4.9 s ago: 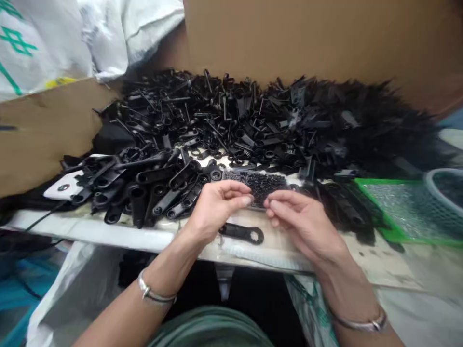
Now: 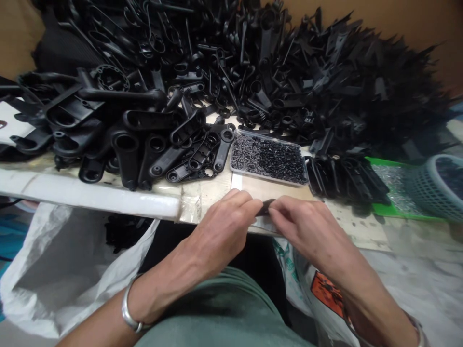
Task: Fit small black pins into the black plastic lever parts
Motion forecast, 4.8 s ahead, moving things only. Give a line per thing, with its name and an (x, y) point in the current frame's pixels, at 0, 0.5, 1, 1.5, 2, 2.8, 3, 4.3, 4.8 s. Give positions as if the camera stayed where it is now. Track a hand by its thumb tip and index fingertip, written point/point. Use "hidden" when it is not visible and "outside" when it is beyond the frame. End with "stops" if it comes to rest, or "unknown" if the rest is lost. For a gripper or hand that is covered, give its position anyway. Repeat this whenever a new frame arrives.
black plastic lever: (263, 206) (264, 206) (276, 203) (274, 207) (375, 182) hidden hidden hidden hidden
black plastic lever: hidden hidden hidden hidden hidden hidden (235, 166) (251, 206) (250, 206)
left hand: (243, 216)/(263, 209) (249, 216)/(263, 223) (246, 215)/(281, 212) (243, 219)/(276, 214) (237, 195)/(263, 180) (195, 156)/(205, 153) (216, 192)/(233, 180) (242, 214)/(249, 213) (238, 213)/(246, 216)
right hand: (274, 208)/(279, 222) (281, 206)/(286, 218) (298, 209)/(284, 194) (291, 210)/(283, 194) (390, 162)/(373, 151) (375, 150)/(356, 146) (297, 153)/(287, 154) (272, 205)/(263, 209) unknown

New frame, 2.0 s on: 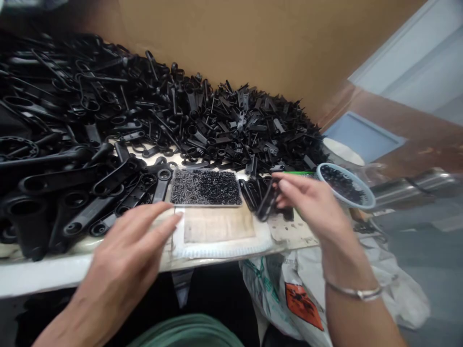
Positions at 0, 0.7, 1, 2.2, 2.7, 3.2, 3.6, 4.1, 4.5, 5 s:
black plastic lever: hidden hidden (154, 211) (190, 241) stops
left hand: (162, 237)/(184, 218) (121, 207)/(135, 200) (131, 243)/(148, 227) (179, 252)/(185, 249) (175, 252)/(184, 253) (174, 252)/(184, 253) (172, 253)/(185, 253) (171, 254)/(184, 254) (173, 252)/(184, 254) (174, 254)/(185, 252)
right hand: (276, 183)/(270, 175) (269, 175)/(264, 172) (225, 183)/(221, 184) (206, 235)/(201, 240) unknown

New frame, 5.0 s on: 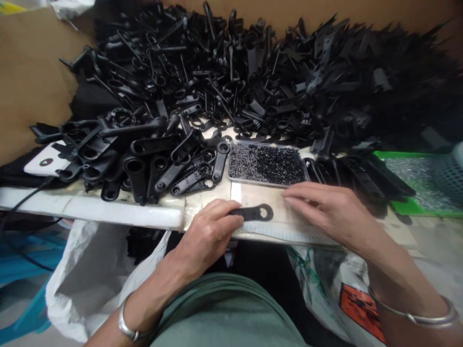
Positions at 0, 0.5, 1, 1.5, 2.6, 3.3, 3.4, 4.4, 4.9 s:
small black pin: hidden hidden hidden hidden hidden (267, 155) (263, 157) (260, 159) (265, 164)
left hand: (236, 223)/(247, 224) (210, 181)/(217, 181) (228, 162)/(224, 161) (241, 166)/(244, 174) (254, 160)/(258, 163) (264, 159)/(267, 159) (259, 159)/(263, 163) (256, 161)/(259, 168) (251, 156)/(254, 159)
right hand: (292, 197)/(283, 199) (273, 172)/(269, 171) (278, 169)/(270, 170) (280, 168)/(273, 171) (276, 168)/(271, 167) (268, 156)/(269, 154) (263, 159)/(265, 157) (261, 158)/(258, 156) (259, 161)/(261, 156)

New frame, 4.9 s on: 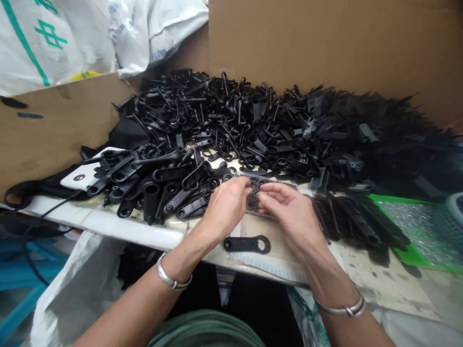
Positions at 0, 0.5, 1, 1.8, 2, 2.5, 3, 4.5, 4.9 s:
black plastic lever: (247, 245) (247, 245) (247, 245) (247, 245) (247, 245) (247, 245) (247, 245) (266, 248) (268, 248)
small black pin: (263, 197) (267, 203) (273, 217) (273, 222) (272, 222) (273, 221) (275, 231) hidden hidden
left hand: (251, 188)/(254, 190) (259, 202)/(263, 203) (270, 218)/(270, 218) (275, 225)/(275, 225) (274, 225)/(275, 225) (274, 223)/(277, 225) (250, 240)/(256, 233) (251, 241)/(261, 250) (258, 240)/(264, 248)
right hand: (257, 193)/(260, 188) (272, 202)/(269, 201) (279, 220)/(277, 214) (274, 226)/(278, 220) (273, 224)/(275, 219) (278, 221)/(274, 218) (276, 233)/(273, 232) (283, 251)/(278, 253) (281, 251)/(276, 252)

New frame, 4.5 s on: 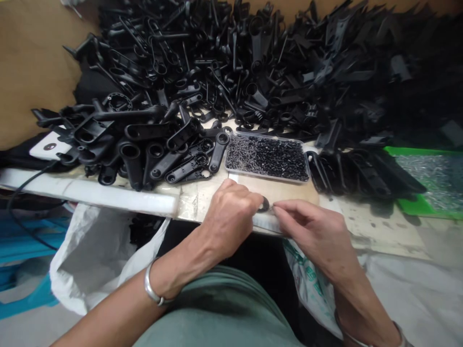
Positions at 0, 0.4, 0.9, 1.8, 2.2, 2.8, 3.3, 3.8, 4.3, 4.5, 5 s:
black plastic lever: (262, 204) (263, 204) (252, 206) (259, 206) (260, 207) (263, 207) (264, 206) (253, 206) stops
left hand: (246, 202)/(257, 209) (254, 200)/(260, 207) (237, 202)/(251, 197) (253, 201)/(259, 202) (253, 200)/(254, 213) (248, 202)/(261, 209) (254, 200)/(262, 208) (245, 212)/(253, 202) (242, 213)/(249, 206) stops
right hand: (280, 209)/(275, 211) (278, 209)/(273, 210) (279, 210)/(274, 211) (279, 210)/(272, 212) (279, 209)/(273, 211) (277, 210)/(272, 211) (277, 210)/(272, 210) (279, 211)/(274, 211) (266, 210)/(260, 212) (264, 210)/(257, 212) (260, 211)/(254, 217)

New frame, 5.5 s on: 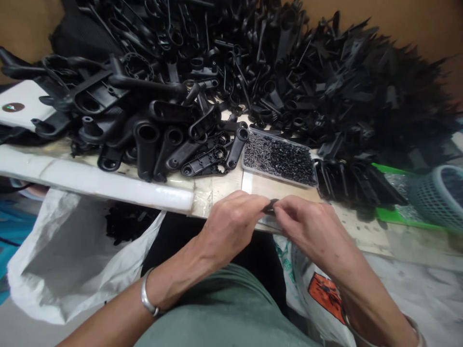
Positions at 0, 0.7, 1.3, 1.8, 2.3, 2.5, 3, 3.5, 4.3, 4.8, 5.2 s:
black plastic lever: (269, 207) (269, 204) (272, 203) (282, 206) (287, 201) (333, 186) (352, 170) hidden hidden hidden hidden
black plastic lever: (237, 147) (237, 147) (237, 147) (237, 147) (237, 147) (237, 147) (238, 142) (283, 145) (264, 197) stops
left hand: (261, 210)/(270, 211) (258, 208)/(269, 210) (259, 210)/(279, 213) (262, 218)/(290, 217) (272, 217)/(298, 209) (270, 205)/(284, 192) (231, 161)/(235, 167) (270, 173)/(275, 160) (254, 201)/(261, 203) (252, 204)/(259, 209) (251, 203)/(258, 210)
right hand: (278, 208)/(283, 223) (285, 215)/(279, 222) (297, 213)/(288, 201) (307, 214)/(296, 198) (311, 198)/(296, 184) (370, 173)/(350, 161) (366, 157)/(351, 158) (344, 152)/(340, 119) (298, 187)/(295, 203) (280, 206)/(275, 218) (280, 207)/(289, 221)

